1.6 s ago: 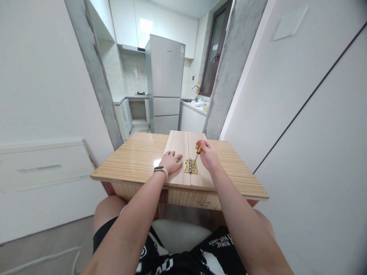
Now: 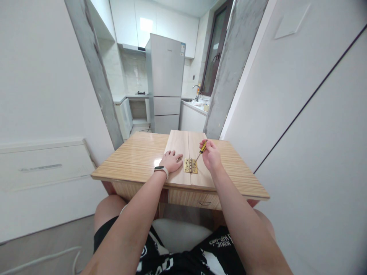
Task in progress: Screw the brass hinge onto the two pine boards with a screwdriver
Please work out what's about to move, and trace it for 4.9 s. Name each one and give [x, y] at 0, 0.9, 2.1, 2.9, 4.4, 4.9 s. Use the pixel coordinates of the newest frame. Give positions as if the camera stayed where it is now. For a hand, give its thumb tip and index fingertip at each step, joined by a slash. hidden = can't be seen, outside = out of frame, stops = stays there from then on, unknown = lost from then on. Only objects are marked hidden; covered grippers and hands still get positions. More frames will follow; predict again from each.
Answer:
right hand: [207, 140]/[205, 142] [207, 141]/[205, 143] [206, 140]/[206, 142] [206, 142]/[203, 142] [205, 150]/[203, 150] [202, 147]/[204, 149]

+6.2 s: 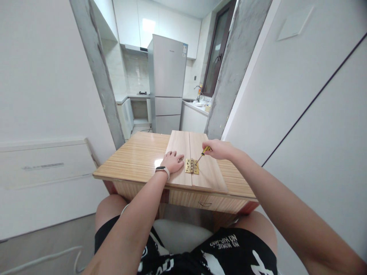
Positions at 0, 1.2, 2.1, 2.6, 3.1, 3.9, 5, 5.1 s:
yellow and black screwdriver: [204, 152] [206, 149] [218, 159] [219, 161] [218, 161] [217, 161] [198, 149] [197, 149]
small dark screw: hidden hidden hidden [176, 166] [176, 169] [191, 163] stops
left hand: [183, 161]/[184, 156] [182, 160]/[184, 157] [181, 158]/[182, 160] [179, 156]/[182, 158] [172, 168]/[174, 169] [189, 165]/[192, 164] stops
right hand: [206, 152]/[205, 151] [205, 151]/[207, 148] [216, 160]/[218, 160] [217, 161]/[219, 162] [216, 162]/[218, 163] [215, 162]/[217, 163] [202, 135]/[197, 143] [201, 136]/[196, 144]

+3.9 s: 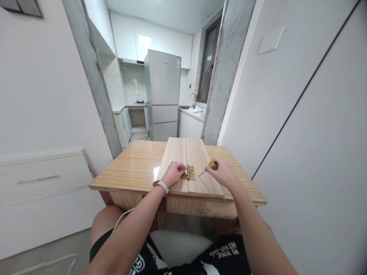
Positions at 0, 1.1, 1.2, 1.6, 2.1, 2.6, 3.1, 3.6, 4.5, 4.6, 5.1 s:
yellow and black screwdriver: [210, 167] [190, 156] stops
left hand: [184, 171]/[187, 170] [184, 173]/[186, 172] [184, 173]/[186, 172] [184, 173]/[185, 172] [184, 173]/[185, 172] [184, 173]/[184, 173] [184, 173]/[184, 173] [184, 173]/[184, 173] [184, 173]/[185, 174] [183, 173]/[185, 172] [176, 168]/[178, 162]
right hand: [208, 167]/[210, 168] [193, 142]/[189, 150] [192, 142]/[189, 150] [190, 143]/[187, 151] [183, 147]/[181, 146] [184, 149]/[185, 149] [183, 149]/[182, 149] [188, 151]/[183, 152] stops

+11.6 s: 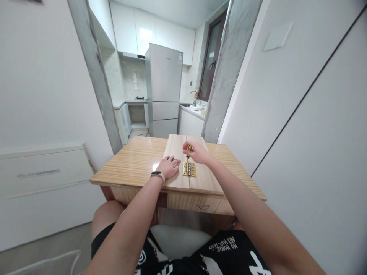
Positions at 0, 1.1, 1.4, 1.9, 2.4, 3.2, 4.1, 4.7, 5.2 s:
left hand: [178, 166]/[181, 161] [187, 150]/[185, 143] [190, 150]/[190, 146] [187, 150]/[191, 145] [191, 150]/[194, 145] [192, 150]/[194, 146] stops
right hand: [184, 151]/[185, 150] [185, 152]/[187, 153] [187, 158]/[185, 154] [200, 164]/[199, 166] stops

